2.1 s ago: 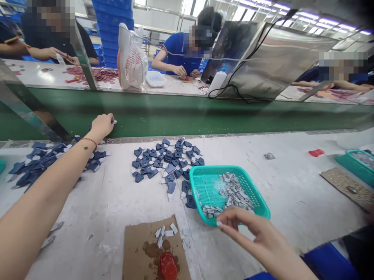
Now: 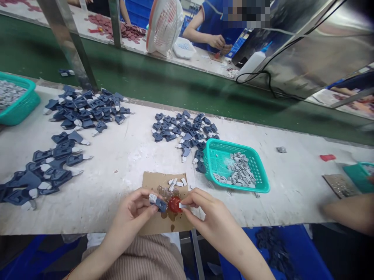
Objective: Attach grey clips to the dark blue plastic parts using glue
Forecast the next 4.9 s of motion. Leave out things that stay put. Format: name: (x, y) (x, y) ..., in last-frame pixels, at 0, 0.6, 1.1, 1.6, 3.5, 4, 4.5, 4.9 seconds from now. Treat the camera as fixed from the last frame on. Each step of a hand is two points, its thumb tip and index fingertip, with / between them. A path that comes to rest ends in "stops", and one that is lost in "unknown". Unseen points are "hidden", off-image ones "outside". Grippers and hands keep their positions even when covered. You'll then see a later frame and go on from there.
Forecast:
dark blue plastic part: (159, 203) (163, 204) (174, 206) (172, 208) (168, 179) (154, 98) (156, 90) (70, 78)
small grey clip: (181, 205) (180, 205) (188, 204) (179, 208) (172, 181) hidden hidden hidden
left hand: (159, 203)/(159, 200) (162, 206)/(161, 201) (174, 209)/(174, 203) (173, 210)/(173, 205) (169, 176)/(171, 176) (161, 107)/(156, 105) (156, 93)/(153, 91) (166, 103)/(168, 103)
right hand: (186, 205)/(183, 209) (185, 204)/(181, 209) (192, 203)/(191, 206) (184, 208)/(181, 211) (200, 182)/(191, 181) unknown

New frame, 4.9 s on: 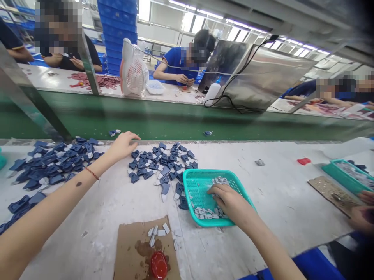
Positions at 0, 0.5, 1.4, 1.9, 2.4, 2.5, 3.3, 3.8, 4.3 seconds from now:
dark blue plastic part: hidden hidden (156, 136) (126, 197) (121, 255) (122, 255) (136, 267) (133, 274) (132, 274)
small grey clip: hidden hidden hidden (173, 244) (155, 267) (155, 267) (150, 266) (139, 276) (140, 276)
left hand: (136, 142)/(140, 140) (152, 148)/(153, 144) (156, 136)/(159, 135) (126, 197)/(130, 191) (119, 257)/(125, 247) (120, 260)/(126, 249) (135, 270)/(137, 260) (138, 275)/(137, 267) (137, 274)/(135, 265)
right hand: (216, 193)/(208, 196) (210, 192)/(204, 191) (208, 192)/(207, 194) (178, 241)/(177, 246) (160, 265)/(156, 277) (159, 264)/(156, 277) (152, 266)/(152, 273) (144, 275)/outside (142, 279)/(137, 272)

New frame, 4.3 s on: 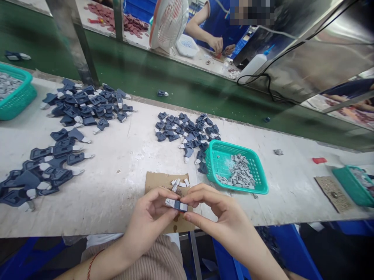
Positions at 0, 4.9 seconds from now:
dark blue plastic part: (175, 205) (206, 96)
left hand: (179, 206)/(178, 200) (205, 102)/(204, 97)

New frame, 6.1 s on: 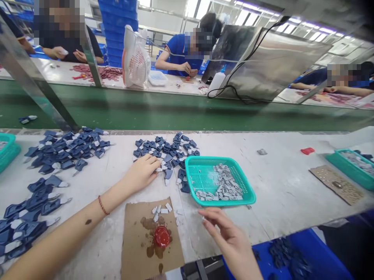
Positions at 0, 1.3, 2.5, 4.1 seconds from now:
dark blue plastic part: hidden (135, 230) (133, 234) (129, 236)
small grey clip: (203, 219) (166, 236) (159, 233) hidden
left hand: (156, 170)/(158, 172) (137, 230)/(140, 226) (137, 237)/(138, 232) (144, 241)/(142, 233)
right hand: (206, 218)/(199, 212) (172, 237)/(166, 237) (162, 234)/(157, 234) (143, 225)/(136, 219)

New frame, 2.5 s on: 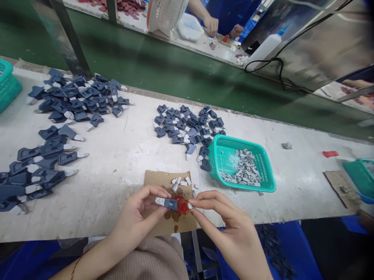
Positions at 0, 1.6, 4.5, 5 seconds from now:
dark blue plastic part: (168, 204) (174, 208) (166, 55) (172, 54)
left hand: (165, 205)/(167, 201) (177, 211)/(180, 205) (155, 74)/(151, 71) (158, 82)/(155, 76)
right hand: (194, 207)/(188, 206) (180, 197)/(168, 189) unknown

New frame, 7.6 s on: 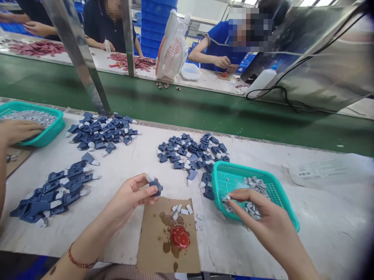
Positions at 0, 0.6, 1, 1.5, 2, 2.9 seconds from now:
dark blue plastic part: (155, 186) (144, 207) (149, 212) (160, 219) (171, 228) (168, 225)
small grey clip: (226, 200) (183, 239) (182, 237) (181, 237) (178, 232) (173, 227)
left hand: (160, 186)/(158, 182) (156, 209)/(153, 198) (155, 215)/(159, 207) (162, 225)/(168, 224) (173, 235)/(179, 236) (170, 229)/(181, 222)
right hand: (228, 200)/(229, 200) (188, 238)/(186, 250) (185, 237)/(183, 246) (183, 236)/(181, 244) (179, 233)/(179, 238) (176, 227)/(170, 224)

